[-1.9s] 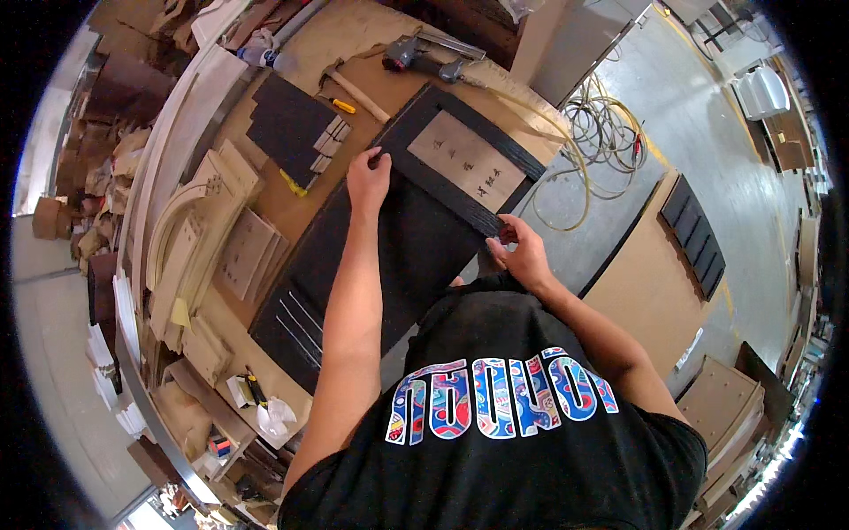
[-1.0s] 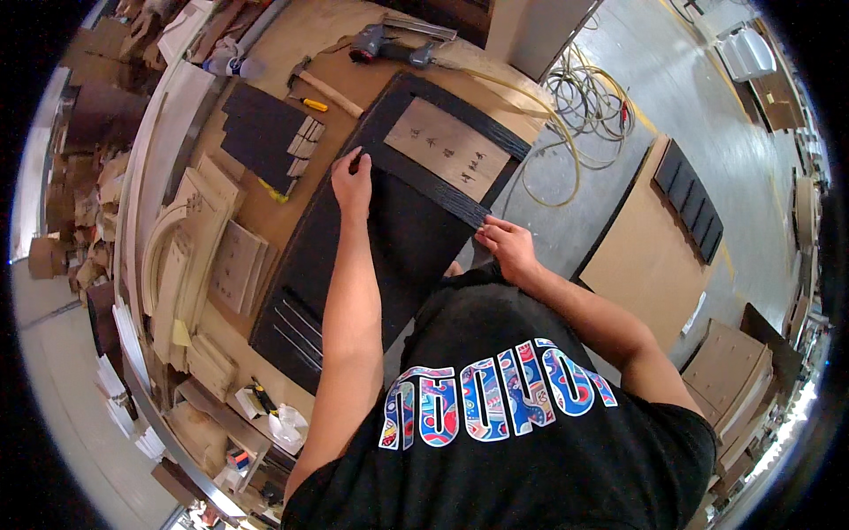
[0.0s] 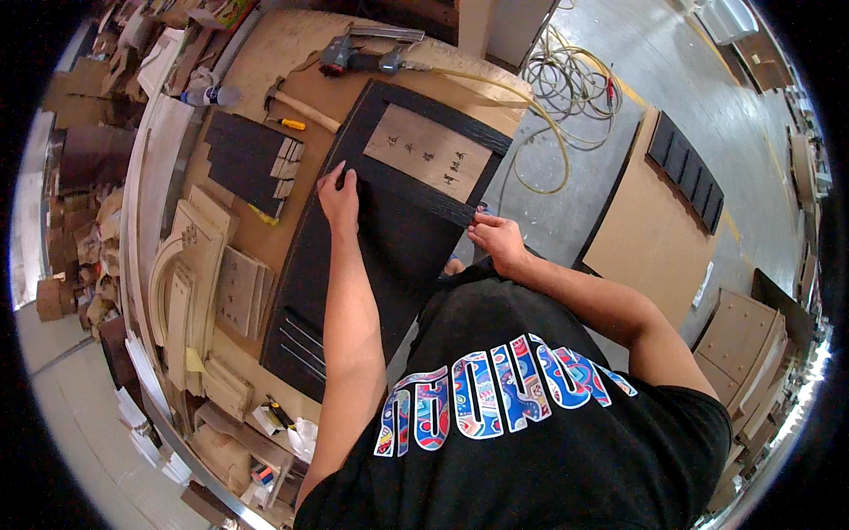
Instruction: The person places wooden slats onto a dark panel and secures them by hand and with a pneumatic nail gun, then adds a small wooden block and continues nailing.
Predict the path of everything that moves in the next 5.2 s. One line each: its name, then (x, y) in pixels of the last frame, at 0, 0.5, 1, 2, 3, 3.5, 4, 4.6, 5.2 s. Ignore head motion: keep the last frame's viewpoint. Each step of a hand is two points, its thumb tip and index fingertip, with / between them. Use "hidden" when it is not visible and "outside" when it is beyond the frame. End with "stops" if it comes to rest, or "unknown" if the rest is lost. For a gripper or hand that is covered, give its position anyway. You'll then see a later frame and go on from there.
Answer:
black wooden slat: (411, 189) (412, 187) (412, 188) (411, 195) (406, 196) (409, 197) (419, 198) (444, 228) (446, 224)
left hand: (351, 170)/(343, 162) (353, 169)/(346, 160) (359, 171)/(346, 160) (475, 228)/(434, 205) (463, 221)/(435, 205) (465, 223)/(436, 206) (464, 227)/(440, 205) (454, 222)/(429, 197) (454, 222)/(426, 198)
right hand: (472, 229)/(471, 218) (471, 227)/(472, 216) (472, 229)/(473, 218) (457, 183)/(432, 186) (403, 205)/(384, 204) (402, 200)/(386, 193) (482, 206)/(458, 190) (472, 198)/(452, 182) (471, 201)/(453, 184)

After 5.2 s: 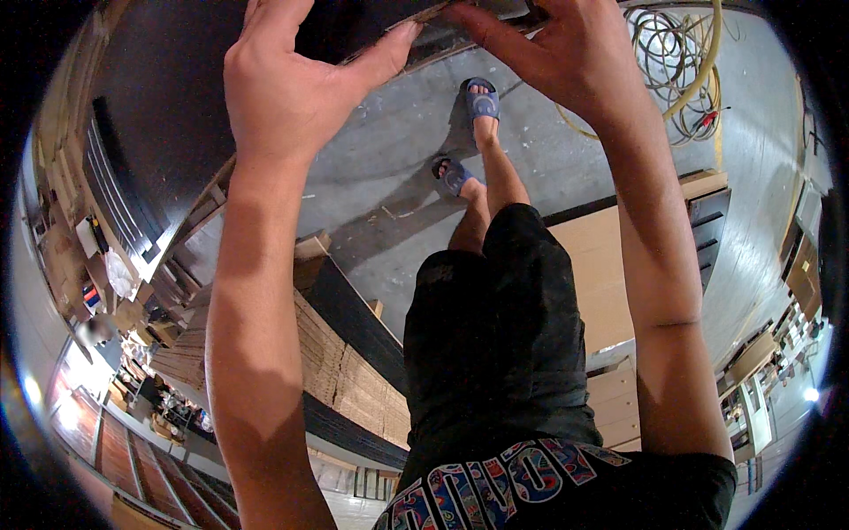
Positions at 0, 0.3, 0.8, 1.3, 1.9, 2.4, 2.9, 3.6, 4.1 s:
black wooden slat: (365, 19) (373, 16) (380, 11) (388, 5) (392, 5) stops
left hand: (396, 29)/outside (391, 32)/outside (397, 37)/outside (406, 57)/outside (400, 35)/outside stops

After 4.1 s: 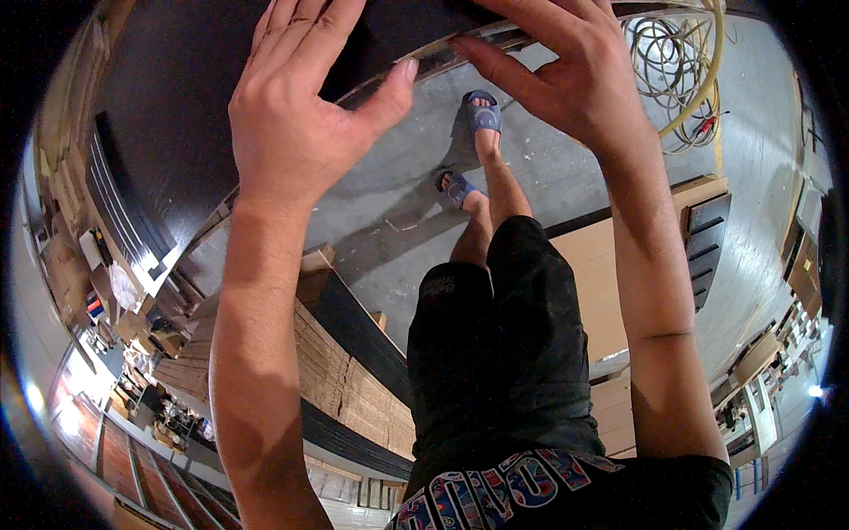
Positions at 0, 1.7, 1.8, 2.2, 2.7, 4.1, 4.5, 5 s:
black wooden slat: (401, 24) outside outside outside outside hidden outside outside
left hand: (400, 60)/outside (399, 59)/outside (386, 75)/outside (401, 76)/outside (404, 77)/outside unknown

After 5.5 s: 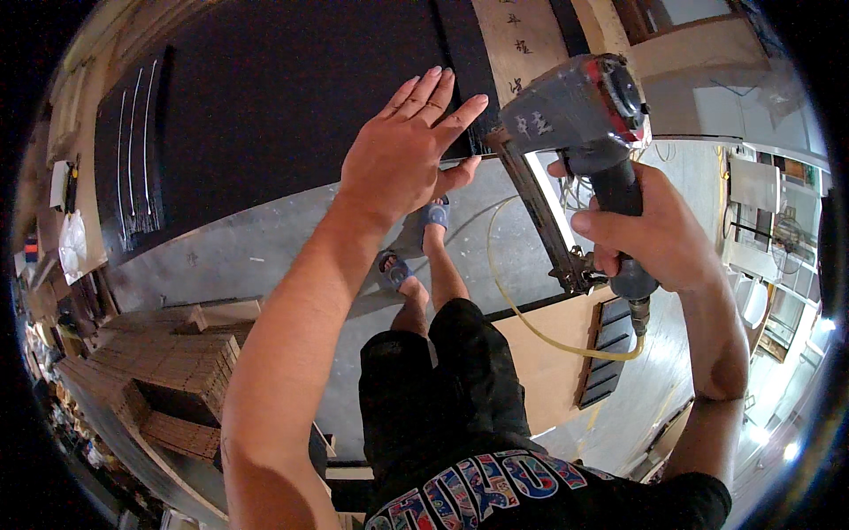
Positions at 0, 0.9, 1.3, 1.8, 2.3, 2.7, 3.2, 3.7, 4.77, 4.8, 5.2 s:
black wooden slat: (466, 56) (463, 51) (458, 56) (470, 59) (472, 48) (472, 42) (473, 37) (469, 30) (462, 8) stops
gray pneumatic nail gun: (586, 152) (561, 172) (582, 158) (565, 151) (568, 152) (565, 154) (544, 156) (556, 134) (543, 94) (541, 93) (531, 101)
left hand: (476, 161)/(488, 96) (465, 170)/(449, 73) (444, 54)/(435, 15) (462, 37)/outside (465, 36)/outside (463, 36)/outside (469, 38)/outside (451, 30)/(462, 7) stops
right hand: (576, 221)/(564, 181) (564, 235)/(566, 212) (575, 178)/(568, 188) (557, 171)/(543, 163) (554, 174)/(543, 168) (549, 176)/(538, 171) (532, 182)/(519, 170) (541, 155)/(533, 158) (533, 111)/(540, 132) (530, 111)/(536, 131) (524, 119)/(516, 118)

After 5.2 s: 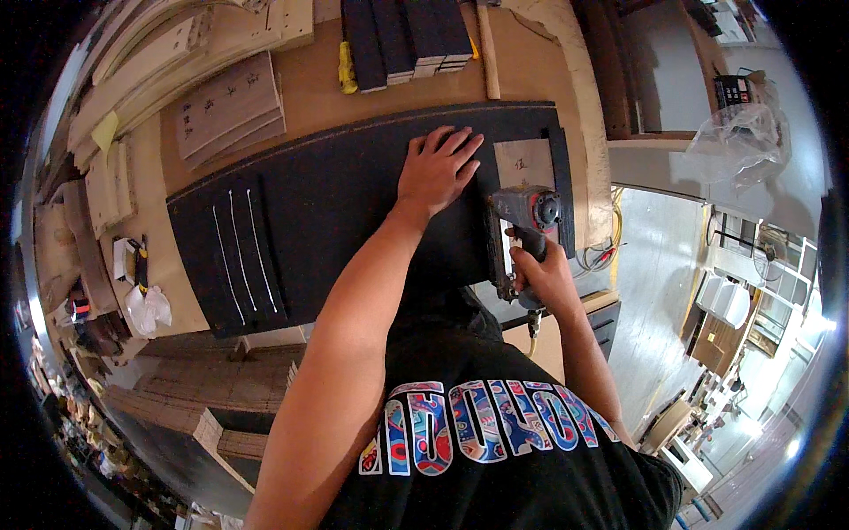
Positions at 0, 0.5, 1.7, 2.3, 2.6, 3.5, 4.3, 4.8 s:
gray pneumatic nail gun: (523, 233) (533, 209) (532, 162) (531, 163) (520, 165) (519, 170) (543, 37) (551, 50)
left hand: (476, 164)/(480, 137) (476, 162)/(463, 129) (481, 168)/(469, 137) (480, 169)/(468, 133) (480, 166)/(458, 124) (478, 169)/(459, 126) (420, 222)/(405, 192) (347, 281)/(329, 265)
right hand: (517, 251)/(512, 240) (524, 223)/(528, 243) (527, 180)/(520, 171) (526, 181)/(519, 176) (514, 184)/(506, 174) (511, 189)/(510, 192) (534, 57)/(545, 29) (509, 82)/(516, 57)

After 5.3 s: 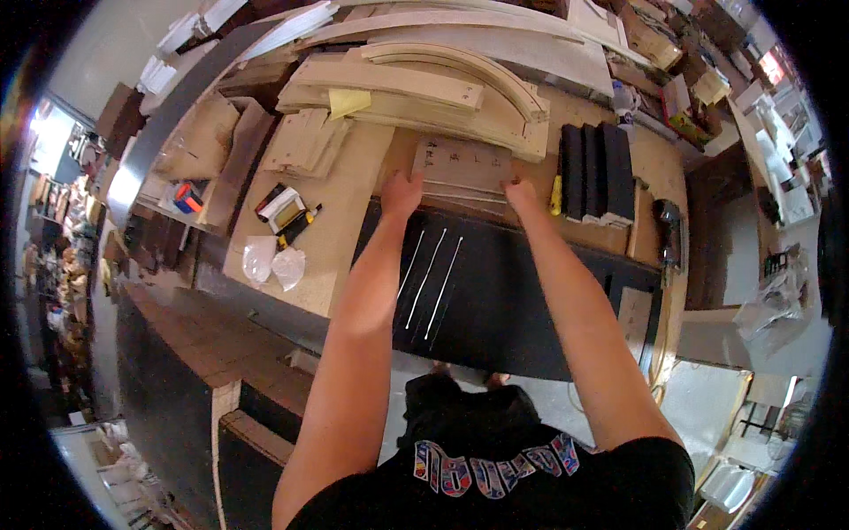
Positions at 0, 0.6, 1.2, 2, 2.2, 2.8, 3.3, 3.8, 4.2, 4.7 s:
tan board with handwriting: (463, 167) (534, 304) (573, 326) stops
black wooden slat: (444, 288) (444, 288) (444, 288) (437, 290) (449, 297) (547, 336) (565, 360) (539, 321) (548, 323) (549, 332)
left hand: (410, 177)/(399, 180) (516, 278)/(516, 252) (565, 301)/(568, 269) (427, 350)/(425, 352) (432, 349)/(433, 353) (469, 349)/(466, 345) (531, 333)/(529, 311) (524, 302)/(522, 287) (532, 258)/(527, 241) (528, 264)/(526, 252)
right hand: (492, 188)/(503, 185) (511, 358)/(522, 358) (555, 369)/(553, 369) (472, 243)/(464, 221) (486, 249)/(481, 227) (585, 292)/(594, 262) (557, 322)/(575, 279) (502, 381)/(516, 368) (513, 379)/(536, 366) (522, 385)/(544, 376)

